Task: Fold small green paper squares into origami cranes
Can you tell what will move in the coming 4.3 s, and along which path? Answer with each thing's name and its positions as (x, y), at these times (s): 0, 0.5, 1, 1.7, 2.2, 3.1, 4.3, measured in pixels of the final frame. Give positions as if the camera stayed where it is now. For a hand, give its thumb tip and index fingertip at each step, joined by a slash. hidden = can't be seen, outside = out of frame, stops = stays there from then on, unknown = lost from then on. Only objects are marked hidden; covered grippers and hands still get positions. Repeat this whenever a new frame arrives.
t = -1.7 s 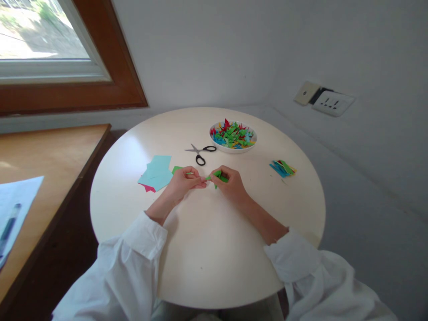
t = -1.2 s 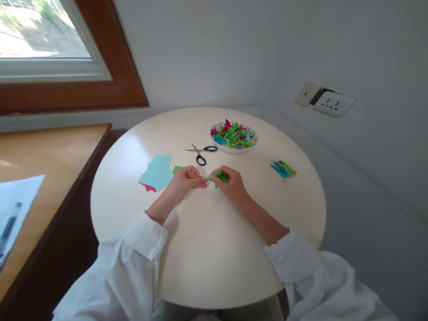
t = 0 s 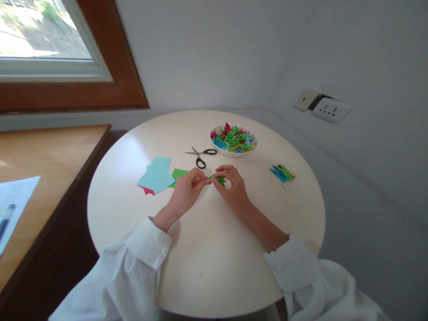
green origami paper crane: (218, 180) (216, 178) (215, 178) (213, 178) (208, 172) (203, 178) (203, 179)
left hand: (210, 181)/(203, 181) (208, 181)/(204, 183) (208, 181)/(204, 182) (207, 181)/(203, 181) (202, 176)/(198, 177) stops

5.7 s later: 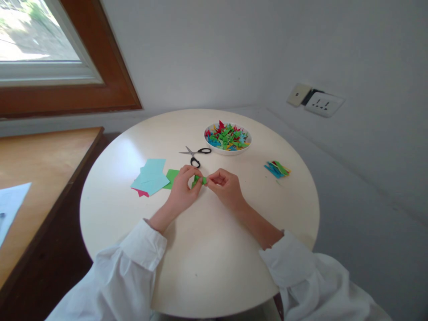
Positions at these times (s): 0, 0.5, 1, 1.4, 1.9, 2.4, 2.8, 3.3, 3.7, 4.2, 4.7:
green origami paper crane: (199, 180) (198, 179) (198, 179) (203, 177) (206, 177) (204, 175) (205, 175) (206, 177) (205, 180) (210, 180) (208, 183)
left hand: (199, 179)/(203, 180) (198, 179)/(201, 178) (198, 179)/(201, 178) (203, 181)/(202, 169) (202, 181)/(205, 175) (204, 178)/(202, 176) (206, 179)/(205, 177) (197, 175)/(197, 165) (199, 183)/(206, 177) (202, 181)/(205, 179) (206, 180)/(204, 184)
right hand: (205, 180)/(209, 183) (205, 179)/(207, 176) (206, 180)/(205, 171) (210, 176)/(210, 170) (207, 177)/(209, 171) (209, 174)/(211, 163) (208, 177)/(211, 171) (211, 178)/(208, 176) (212, 182)/(205, 183) (207, 182)/(210, 182) (207, 181)/(212, 182)

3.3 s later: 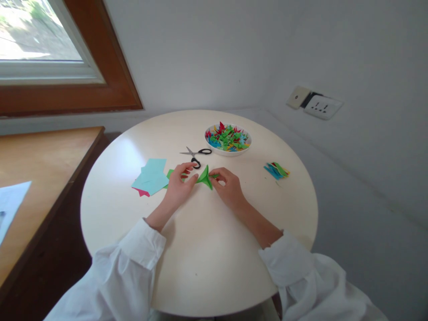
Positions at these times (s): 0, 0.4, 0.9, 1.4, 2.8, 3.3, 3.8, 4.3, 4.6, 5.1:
green origami paper crane: (206, 177) (205, 181) (210, 180) (207, 184) (210, 183) (211, 181) (211, 180) (213, 181) stops
left hand: (197, 175)/(197, 165) (198, 183)/(205, 177) (202, 181)/(205, 179) (205, 180)/(203, 184) (207, 179)/(206, 181) (204, 181)/(203, 182) (201, 180)/(201, 180) (202, 182)/(201, 181) (205, 180)/(199, 177) (207, 179)/(199, 176)

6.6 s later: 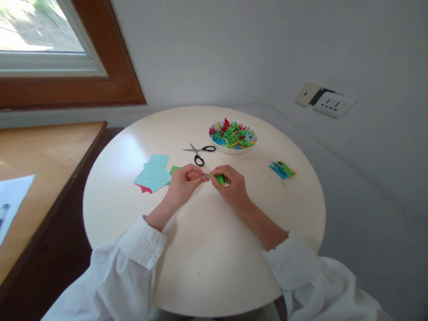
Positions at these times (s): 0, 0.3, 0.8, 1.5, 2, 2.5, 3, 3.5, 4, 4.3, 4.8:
green origami paper crane: (219, 179) (219, 180) (217, 179) (217, 179) (216, 179) (216, 179) (216, 178) (217, 178) (216, 177) (216, 177) (209, 176)
left hand: (212, 177)/(204, 177) (213, 179)/(204, 176) (212, 176)/(203, 176) (211, 176)/(203, 176) (210, 178)/(202, 175) (209, 177)/(203, 176) (209, 174)/(203, 174) (211, 177)/(202, 173) (208, 176)/(202, 174) (209, 174)/(203, 174) (203, 176)/(200, 173)

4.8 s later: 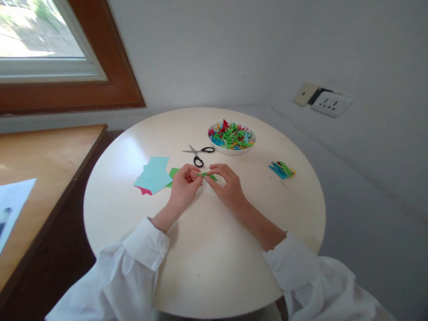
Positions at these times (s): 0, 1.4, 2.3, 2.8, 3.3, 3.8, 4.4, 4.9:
green origami paper crane: (209, 177) (197, 172) (197, 175) (198, 177) stops

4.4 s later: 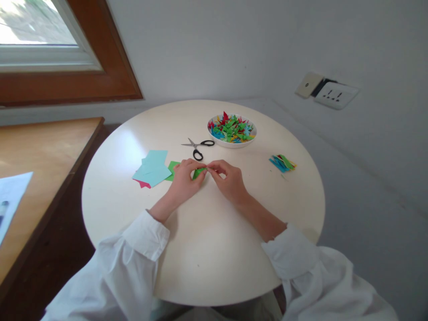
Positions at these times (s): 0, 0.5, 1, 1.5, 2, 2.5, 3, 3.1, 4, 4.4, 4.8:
green origami paper crane: (199, 171) (199, 173) (205, 180) (207, 180) (206, 180) (209, 180) (207, 169) (204, 167) (208, 166) stops
left hand: (204, 172)/(209, 169) (203, 171)/(205, 171) (210, 170)/(210, 176) (215, 175)/(209, 177) (214, 175)/(209, 177) (215, 175)/(209, 178) (206, 165)/(201, 166) (203, 162)/(198, 163) (210, 168)/(207, 168) stops
right hand: (209, 170)/(206, 169) (208, 168)/(209, 166) (210, 167)/(211, 161) (210, 168)/(212, 162) (209, 169)/(210, 164) (213, 166)/(210, 162) (214, 166)/(216, 157) (212, 170)/(216, 157) (212, 169)/(210, 167) stops

